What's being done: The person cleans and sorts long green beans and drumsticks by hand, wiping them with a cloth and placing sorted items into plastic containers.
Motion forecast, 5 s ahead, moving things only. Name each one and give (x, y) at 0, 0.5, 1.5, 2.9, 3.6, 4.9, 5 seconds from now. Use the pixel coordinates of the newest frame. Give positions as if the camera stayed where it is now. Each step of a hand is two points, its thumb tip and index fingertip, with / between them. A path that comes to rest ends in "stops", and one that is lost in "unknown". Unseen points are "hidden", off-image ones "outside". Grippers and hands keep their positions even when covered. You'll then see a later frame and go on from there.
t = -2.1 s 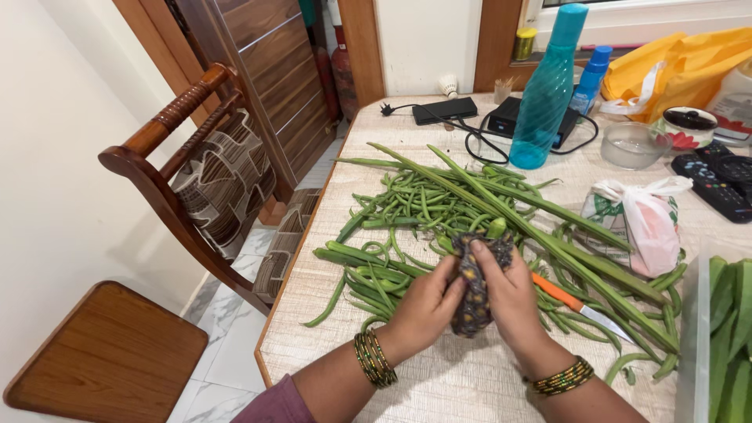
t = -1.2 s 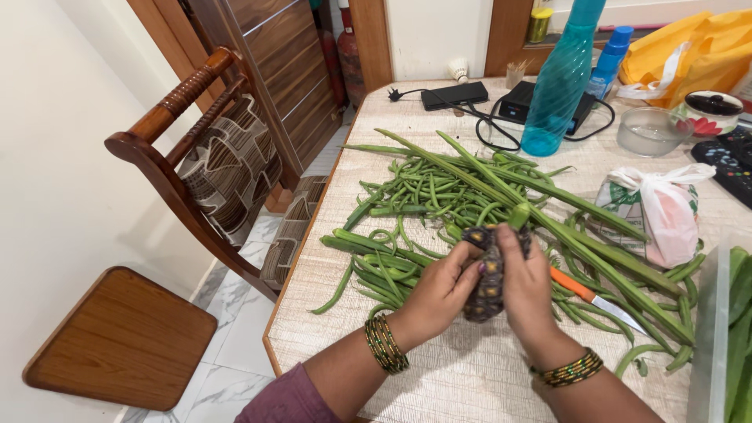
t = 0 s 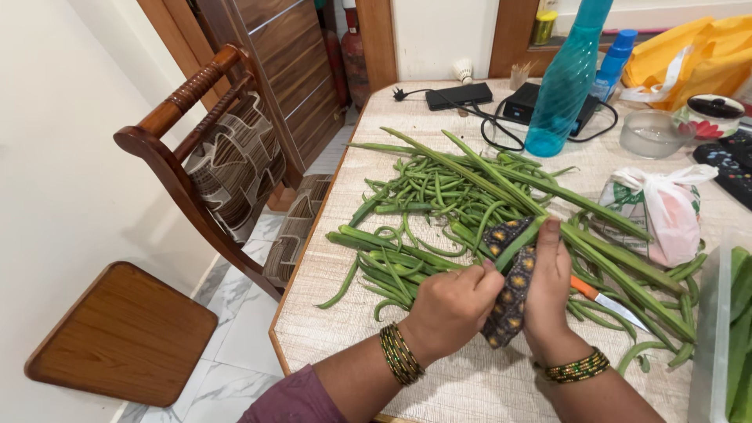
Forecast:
dark patterned cloth: (509, 288) (507, 296) (497, 267) (486, 266) (514, 294) stops
green okra pod: (516, 247) (509, 234) (411, 231) (435, 262) (501, 311) (479, 256) (481, 254)
left hand: (492, 283)/(492, 275) (474, 269)/(474, 260) (386, 195)/(392, 218) (409, 211)/(413, 238) (471, 252)/(462, 281) (474, 268)/(472, 277) (475, 264)/(477, 269)
right hand: (554, 223)/(518, 244) (492, 242)/(485, 252) (490, 232)/(501, 231) (466, 263)/(486, 221) (503, 233)/(506, 264) (496, 242)/(502, 250) (503, 238)/(511, 254)

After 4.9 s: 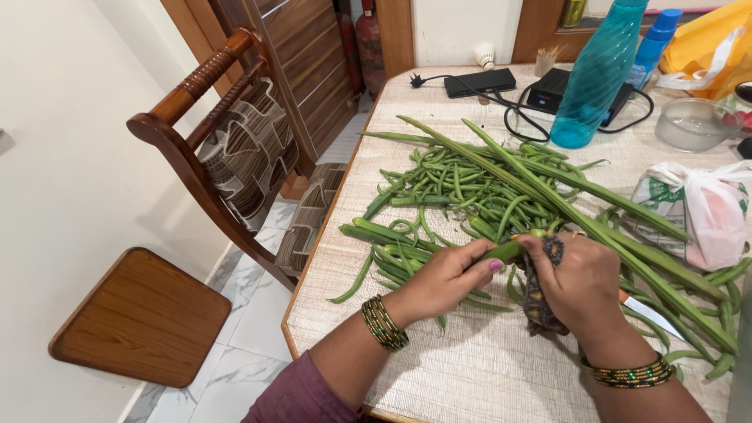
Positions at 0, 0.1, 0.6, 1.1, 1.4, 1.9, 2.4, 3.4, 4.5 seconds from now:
dark patterned cloth: (539, 288) (538, 289) (536, 289) (529, 295) (532, 292) (528, 304) (518, 297) (512, 321) (540, 339)
green okra pod: (503, 254) (505, 252) (492, 281) (512, 264) (513, 260) (498, 274) (506, 254) (484, 255) (471, 258)
left hand: (498, 266)/(494, 274) (500, 262)/(500, 267) (495, 257)/(500, 287) (509, 266)/(507, 290) (508, 270)/(500, 277) (489, 258)/(482, 301) (496, 260)/(499, 282) (494, 259)/(478, 250) (449, 219)/(453, 226)
right hand: (523, 240)/(528, 247) (529, 235)/(537, 252) (533, 235)/(513, 238) (523, 239)/(536, 265) (530, 238)/(531, 259) (516, 257)/(481, 258) (517, 247)/(519, 265) (481, 282)/(490, 277) (483, 302)/(502, 321)

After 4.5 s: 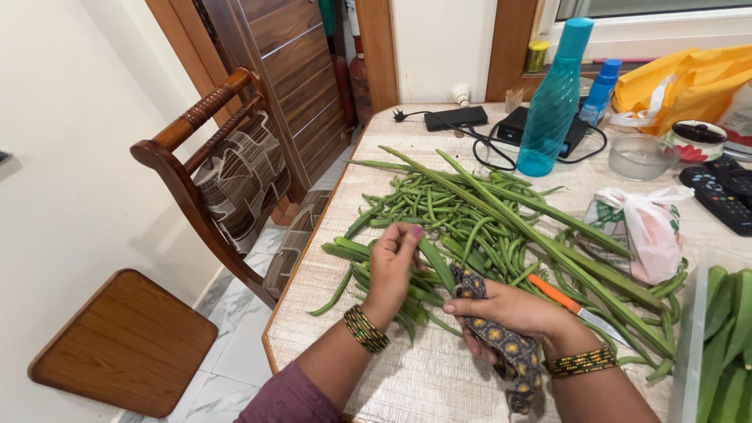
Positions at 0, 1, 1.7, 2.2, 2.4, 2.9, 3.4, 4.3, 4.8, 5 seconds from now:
dark patterned cloth: (499, 338) (489, 335) (472, 344) (464, 345) (478, 320) (480, 349) (466, 332) (466, 345) stops
green okra pod: (438, 266) (423, 256) (433, 263) (411, 245) (383, 241) (434, 269) (367, 219) (523, 241) outside outside
left hand: (419, 231)/(424, 238) (395, 221)/(381, 245) (428, 235)/(424, 252) (382, 206)/(385, 221) (348, 197)/(355, 211) (439, 240)/(432, 248) (321, 203)/(327, 213) (435, 253)/(437, 246) (433, 250)/(434, 248) (437, 251)/(435, 252)
right hand: (448, 305)/(466, 323) (473, 303)/(468, 275) (434, 297)/(455, 285) (435, 287)/(447, 291) (459, 262)/(463, 276) (434, 291)/(443, 297) (411, 333)/(427, 312) (512, 251)/(515, 230) outside outside

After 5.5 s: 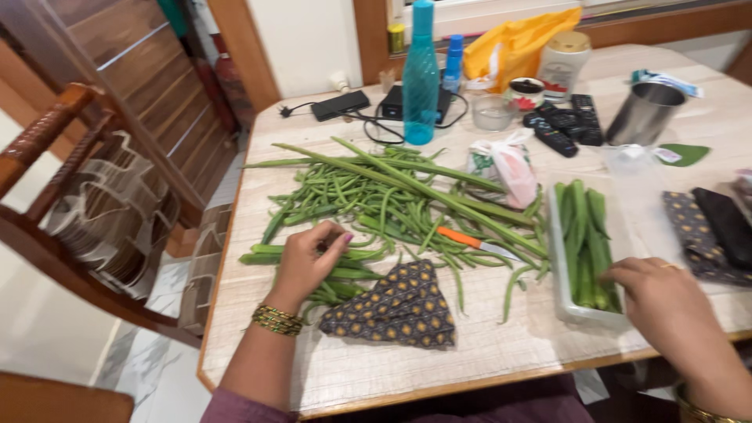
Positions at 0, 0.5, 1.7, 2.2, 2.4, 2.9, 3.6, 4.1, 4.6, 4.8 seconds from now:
dark patterned cloth: (394, 310) (394, 310) (409, 234) (368, 270) (372, 278) (386, 277) (386, 276) (376, 272) (395, 288) (397, 286)
green okra pod: (315, 213) (315, 213) (324, 200) (346, 245) hidden hidden hidden hidden hidden hidden
left hand: (347, 236)/(345, 238) (277, 209)/(276, 216) (317, 220)/(307, 218) (362, 245)/(372, 246) (366, 249)/(371, 250) (369, 250)/(387, 250) (379, 253)/(380, 249) (354, 241)/(349, 241) (386, 264)/(375, 247) (381, 265)/(368, 253)
right hand: (618, 284)/(601, 273) (376, 265)/(387, 263) (421, 207)/(406, 191) (380, 266)/(350, 224) (385, 265)/(358, 223) (384, 237)/(371, 224) (382, 234)/(379, 230) (381, 239)/(373, 232) (384, 238)/(384, 233) (377, 249)/(376, 229)

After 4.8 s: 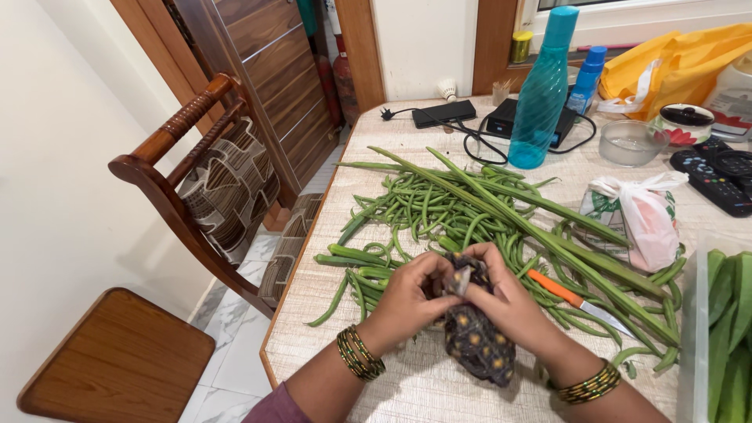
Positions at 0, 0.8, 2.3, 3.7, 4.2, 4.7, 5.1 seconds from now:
dark patterned cloth: (475, 327) (455, 321) (455, 309) (431, 281) (449, 308) (455, 322) (474, 313)
green okra pod: hidden hidden (429, 272) hidden (444, 305) (426, 271) (345, 236)
left hand: (462, 300)/(450, 283) (446, 269)/(432, 287) (441, 262)/(445, 281) (421, 253)/(440, 280) (431, 257)/(431, 287) (419, 240)/(416, 268) (299, 211)/(318, 240)
right hand: (461, 280)/(463, 259) (450, 308)/(452, 275) (455, 302)/(452, 277) (435, 312)/(435, 275) (441, 297)/(439, 271) (434, 301)/(441, 274) (473, 294)/(469, 273)

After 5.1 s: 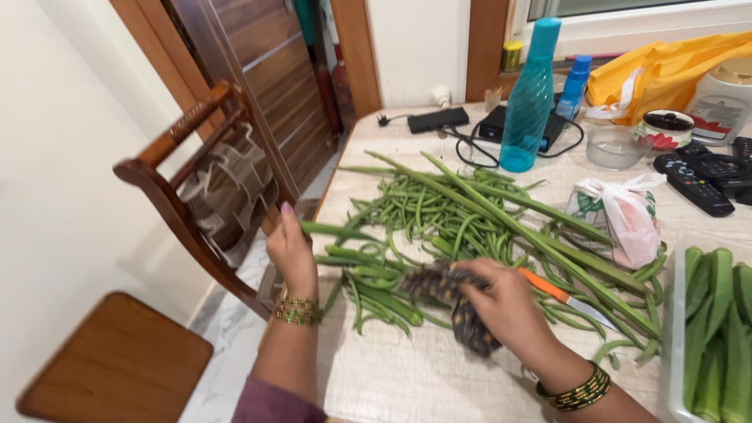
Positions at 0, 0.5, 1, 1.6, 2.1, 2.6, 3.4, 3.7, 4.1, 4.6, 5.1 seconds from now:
dark patterned cloth: (461, 303) (430, 294) (426, 308) (456, 312) (433, 277) (457, 268) (460, 348) stops
green okra pod: (337, 231) (423, 274) (410, 270) (397, 254) (428, 282) (472, 300) (452, 241) (463, 252) outside (733, 352) hidden
left hand: (292, 206)/(310, 235) (421, 247)/(419, 270) (400, 236)/(395, 268) (361, 220)/(362, 258) (424, 254)/(432, 280) (473, 316)/(468, 324) (438, 278)/(434, 280) (450, 295)/(439, 271) (540, 245)/(535, 213) (651, 132)/(639, 105) (203, 178)/(206, 154)
right hand: (460, 286)/(457, 267) (422, 296)/(431, 274) (420, 298)/(439, 293) (454, 291)/(465, 285) (430, 290)/(442, 269) (481, 240)/(484, 257) (455, 281)/(467, 257) (473, 241)/(473, 226) outside (739, 380)/outside (523, 340)/(534, 315)

